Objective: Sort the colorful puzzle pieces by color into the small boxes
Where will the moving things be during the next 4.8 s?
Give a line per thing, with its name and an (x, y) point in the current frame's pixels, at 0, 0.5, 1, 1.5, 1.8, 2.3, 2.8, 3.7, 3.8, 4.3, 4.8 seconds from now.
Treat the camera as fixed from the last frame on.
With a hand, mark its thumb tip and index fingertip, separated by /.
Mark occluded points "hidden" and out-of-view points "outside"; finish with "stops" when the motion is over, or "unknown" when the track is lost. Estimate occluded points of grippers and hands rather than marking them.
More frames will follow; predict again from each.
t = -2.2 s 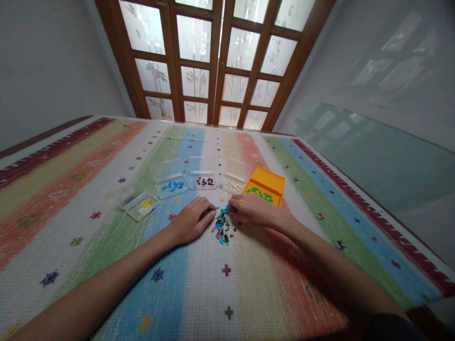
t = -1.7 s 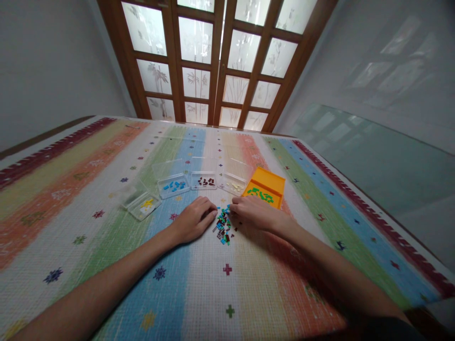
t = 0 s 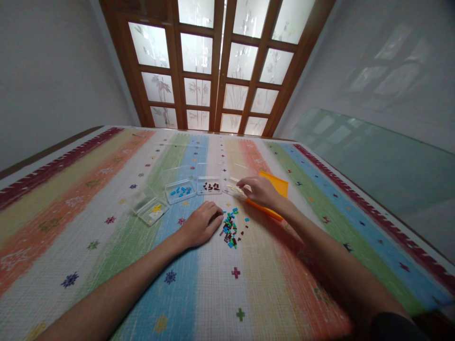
small blue puzzle piece: (235, 210) (236, 212) (225, 201) (187, 188) hidden hidden hidden hidden hidden hidden hidden
small green puzzle piece: hidden hidden hidden hidden hidden hidden (240, 222) (259, 196) (266, 195) hidden hidden
small green puzzle piece: hidden hidden hidden hidden hidden hidden hidden (228, 216) (227, 216) (227, 216) (232, 226)
left hand: (223, 217)/(224, 220) (223, 217)/(224, 218) (221, 217)/(222, 221) (219, 217)/(219, 217) (217, 222)/(219, 219) (218, 219)/(218, 220) (221, 216)/(220, 220) (230, 218)/(227, 221) (229, 216)/(225, 221) (230, 221)/(225, 216) (234, 230)/(229, 222)
right hand: (244, 190)/(236, 190) (240, 212)/(235, 215) (229, 204)/(225, 204) (191, 188)/(186, 189) (210, 186)/(207, 187) (254, 218)/(252, 222) (244, 225)/(240, 225) (262, 201)/(257, 199) (266, 198)/(262, 196) (262, 203)/(255, 201) (237, 233)/(230, 233)

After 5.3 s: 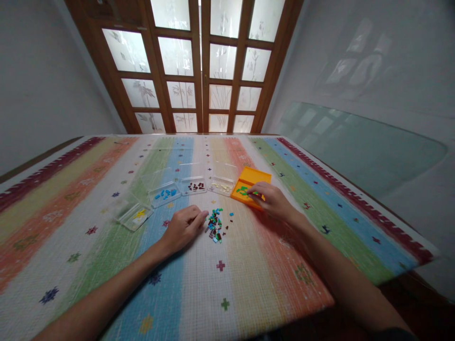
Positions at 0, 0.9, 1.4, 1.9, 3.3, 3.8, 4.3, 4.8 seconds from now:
small blue puzzle piece: hidden hidden (206, 215) (162, 190) (161, 192) hidden hidden hidden
small blue puzzle piece: (231, 214) (231, 214) (231, 214) (231, 214) (232, 215) (229, 213) (218, 231) (170, 187)
left hand: (205, 212)/(200, 230) (204, 217)/(210, 212) (202, 215)/(205, 220) (164, 188)/(165, 193) (161, 192)/(162, 195) (175, 194)/(177, 194) (213, 235)/(219, 235) (170, 190)/(170, 191)
right hand: (249, 197)/(246, 199) (235, 214)/(231, 217) (238, 211)/(235, 214) (238, 211)/(235, 214) (234, 217)/(231, 218) (231, 215)/(229, 219) (218, 235)/(220, 238) (226, 219)/(227, 228)

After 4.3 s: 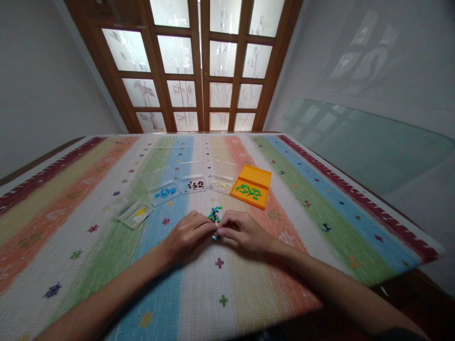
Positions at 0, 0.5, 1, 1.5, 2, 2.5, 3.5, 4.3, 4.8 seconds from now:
small blue puzzle piece: (217, 228) (169, 186) (158, 194) hidden hidden hidden hidden hidden hidden
left hand: (212, 233)/(218, 232) (169, 189)/(169, 190) (156, 195)/(157, 197) (169, 195)/(175, 196) (204, 222)/(207, 222) (200, 216)/(202, 218) (202, 210)/(206, 209) (209, 222)/(211, 223) (209, 224)/(213, 227)
right hand: (217, 233)/(219, 236) (224, 216)/(226, 226) (226, 217)/(227, 226) (228, 214)/(226, 216) (220, 214)/(214, 211) (223, 214)/(218, 209) (223, 214)/(217, 211) (219, 216)/(211, 213) (220, 216)/(217, 216)

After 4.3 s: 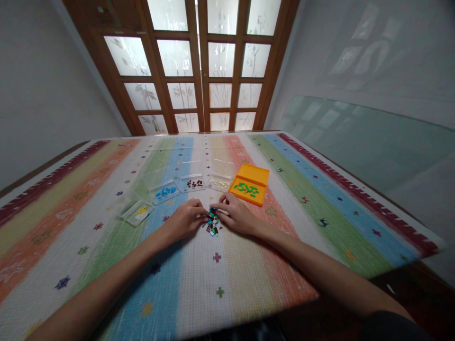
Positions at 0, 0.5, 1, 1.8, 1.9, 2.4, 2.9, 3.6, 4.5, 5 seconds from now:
small dark brown puzzle piece: (209, 216) (209, 217) (190, 181) hidden hidden hidden hidden hidden hidden hidden
small dark brown puzzle piece: hidden hidden (219, 209) (220, 202) (224, 203) (202, 184) (194, 180) hidden hidden hidden
left hand: (208, 219)/(210, 220) (208, 221)/(212, 224) (188, 183)/(191, 185) (215, 204)/(218, 200) (221, 209)/(224, 206) (200, 189)/(203, 189) (194, 181)/(195, 182) (207, 213)/(212, 215) stops
right hand: (217, 213)/(209, 210) (218, 213)/(216, 214) (221, 211)/(219, 213) (223, 207)/(219, 206) (223, 208)/(221, 209) (225, 203)/(224, 197) (226, 205)/(224, 198) (218, 213)/(213, 213) stops

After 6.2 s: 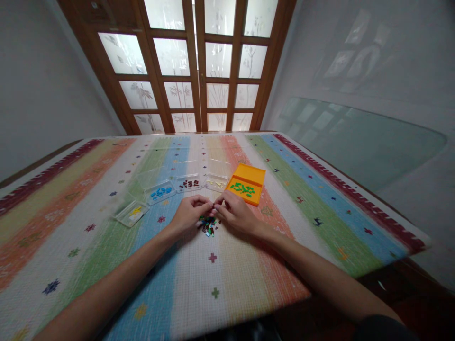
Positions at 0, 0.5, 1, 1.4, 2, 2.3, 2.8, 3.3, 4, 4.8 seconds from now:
small dark brown puzzle piece: (214, 205) (210, 195) (186, 177) hidden hidden hidden hidden hidden hidden hidden
small dark brown puzzle piece: hidden hidden hidden hidden hidden (210, 209) (209, 209) (198, 183) hidden hidden
left hand: (215, 204)/(210, 206) (209, 199)/(210, 196) (185, 179)/(187, 176) (201, 195)/(204, 195) (204, 207)/(213, 211) (205, 209)/(211, 214) (202, 211)/(208, 216) (198, 187)/(198, 190) (209, 206)/(210, 205) (209, 211)/(215, 217)
right hand: (216, 207)/(217, 209) (222, 203)/(222, 204) (223, 207)/(221, 208) (223, 208)/(221, 209) (224, 208)/(222, 210) (224, 209)/(222, 211) (223, 210)/(223, 212) (224, 209)/(222, 211) (220, 211)/(219, 213) (226, 205)/(222, 207)

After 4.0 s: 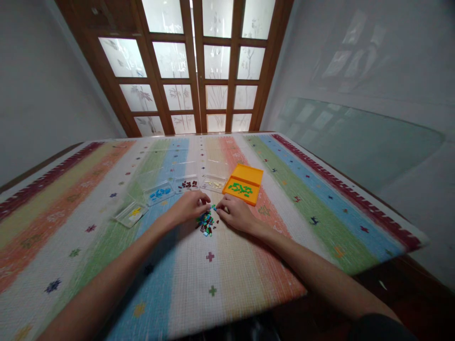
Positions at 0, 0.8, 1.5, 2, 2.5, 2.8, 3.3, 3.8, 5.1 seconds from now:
small blue puzzle piece: hidden (216, 209) (169, 186) hidden hidden hidden hidden hidden hidden
left hand: (208, 206)/(208, 206) (207, 211)/(213, 217) (167, 188)/(170, 190) unknown

